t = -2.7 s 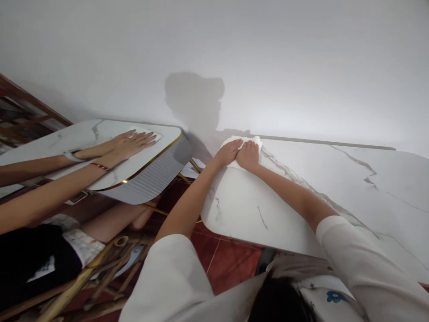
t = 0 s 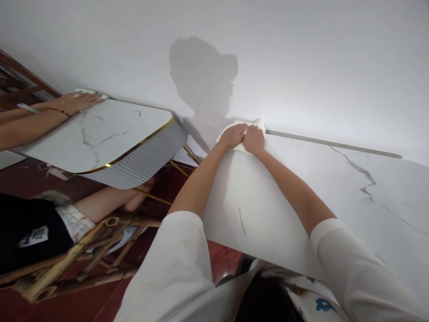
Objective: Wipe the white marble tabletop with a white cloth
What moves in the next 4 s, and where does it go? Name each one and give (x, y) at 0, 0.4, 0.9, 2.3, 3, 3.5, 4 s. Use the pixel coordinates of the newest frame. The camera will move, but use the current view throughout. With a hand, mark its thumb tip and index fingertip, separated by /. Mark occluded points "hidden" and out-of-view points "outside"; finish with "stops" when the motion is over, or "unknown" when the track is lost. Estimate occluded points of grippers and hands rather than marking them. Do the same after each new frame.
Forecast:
white cloth: (243, 135) (240, 146) (222, 177) (256, 141) (258, 135) (260, 144) (249, 178)
left hand: (243, 134)/(248, 126) (240, 145)/(246, 135) (222, 177)/(231, 162) (254, 139)/(259, 131) (258, 133)/(263, 127) (259, 144)/(264, 134) (246, 179)/(252, 164)
right hand: (247, 134)/(249, 126) (243, 146)/(246, 135) (226, 177)/(231, 162) (259, 139)/(259, 131) (262, 133)/(262, 128) (263, 144)/(264, 134) (250, 181)/(253, 165)

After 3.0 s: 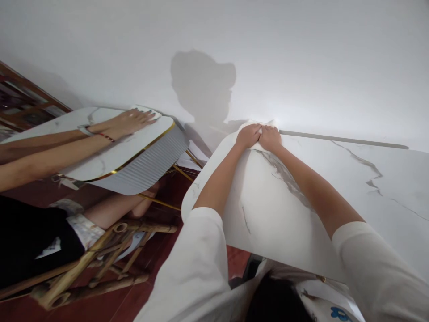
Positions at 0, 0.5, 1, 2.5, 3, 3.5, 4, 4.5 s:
white cloth: (259, 134) (261, 143) (251, 178) (276, 139) (290, 139) (292, 154) (279, 194) (308, 219)
left hand: (258, 133)/(263, 127) (260, 143)/(265, 133) (249, 179)/(254, 163) (276, 136)/(279, 130) (290, 136)/(293, 130) (291, 153)/(294, 143) (279, 194)/(283, 177) (310, 217)/(313, 195)
right hand: (262, 133)/(262, 127) (264, 143)/(265, 133) (253, 180)/(255, 164) (280, 138)/(278, 128) (294, 138)/(292, 129) (295, 156)/(295, 144) (283, 200)/(285, 179) (318, 224)/(311, 198)

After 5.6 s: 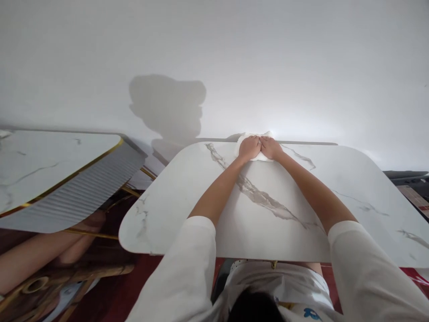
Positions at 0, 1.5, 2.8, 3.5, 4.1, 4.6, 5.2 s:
white cloth: (257, 147) (264, 202) (265, 152) (284, 149) (285, 183) (295, 226) (303, 182)
left hand: (258, 141)/(260, 141) (266, 201)/(267, 184) (265, 152)/(268, 143) (286, 150)/(286, 141) (287, 186)/(286, 170) (302, 228)/(297, 204) (305, 183)/(302, 168)
right hand: (260, 144)/(258, 137) (270, 204)/(264, 184) (269, 151)/(267, 143) (290, 149)/(287, 141) (291, 185)/(288, 170) (307, 227)/(299, 204) (309, 181)/(303, 167)

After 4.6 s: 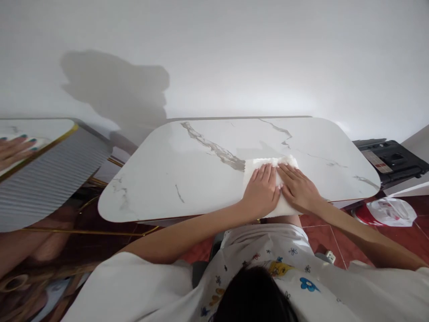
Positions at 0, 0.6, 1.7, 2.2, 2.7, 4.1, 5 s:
white cloth: (273, 185) (281, 151) (285, 127) (288, 155) (290, 182) (285, 125) (304, 169)
left hand: (278, 185)/(274, 168) (282, 151)/(280, 139) (286, 127)/(287, 119) (290, 155)/(290, 142) (294, 184)/(291, 166) (289, 123)/(286, 115) (309, 168)/(305, 152)
right hand: (282, 184)/(276, 167) (286, 149)/(281, 139) (290, 126)/(287, 119) (294, 155)/(290, 143) (299, 183)/(292, 166) (290, 123)/(285, 116) (310, 167)/(303, 152)

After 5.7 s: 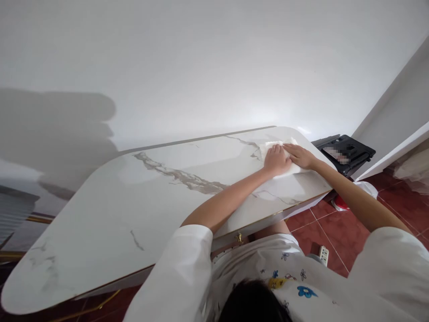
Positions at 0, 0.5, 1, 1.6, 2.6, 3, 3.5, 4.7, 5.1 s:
white cloth: (282, 157) (261, 138) (272, 134) (288, 153) (314, 160) (295, 141) (279, 134) (216, 146) (201, 149)
left hand: (288, 157)/(281, 146) (265, 136)/(260, 129) (277, 133)/(273, 126) (294, 153)/(286, 142) (321, 159)/(311, 147) (302, 139)/(294, 131) (285, 132)/(280, 125) (219, 142)/(215, 139) (200, 146)/(196, 143)
right hand: (288, 156)/(280, 147) (267, 135)/(261, 130) (279, 132)/(273, 127) (295, 151)/(287, 143) (320, 158)/(311, 148) (303, 139)/(294, 133) (287, 131)/(280, 127) (220, 142)/(217, 142) (202, 146)/(200, 143)

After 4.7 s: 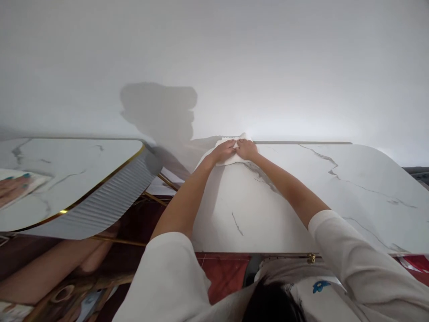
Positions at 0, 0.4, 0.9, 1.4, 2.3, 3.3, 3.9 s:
white cloth: (233, 150) (216, 152) (198, 183) (197, 225) (219, 162) (239, 150) (230, 177)
left hand: (234, 147)/(236, 140) (214, 150)/(217, 143) (196, 182)/(203, 169) (194, 220)/(199, 200) (218, 161)/(220, 152) (238, 148)/(241, 141) (228, 174)/(231, 163)
right hand: (236, 147)/(237, 144) (215, 151)/(219, 144) (196, 185)/(204, 169) (195, 229)/(201, 203) (221, 162)/(222, 152) (241, 150)/(243, 142) (228, 178)/(232, 164)

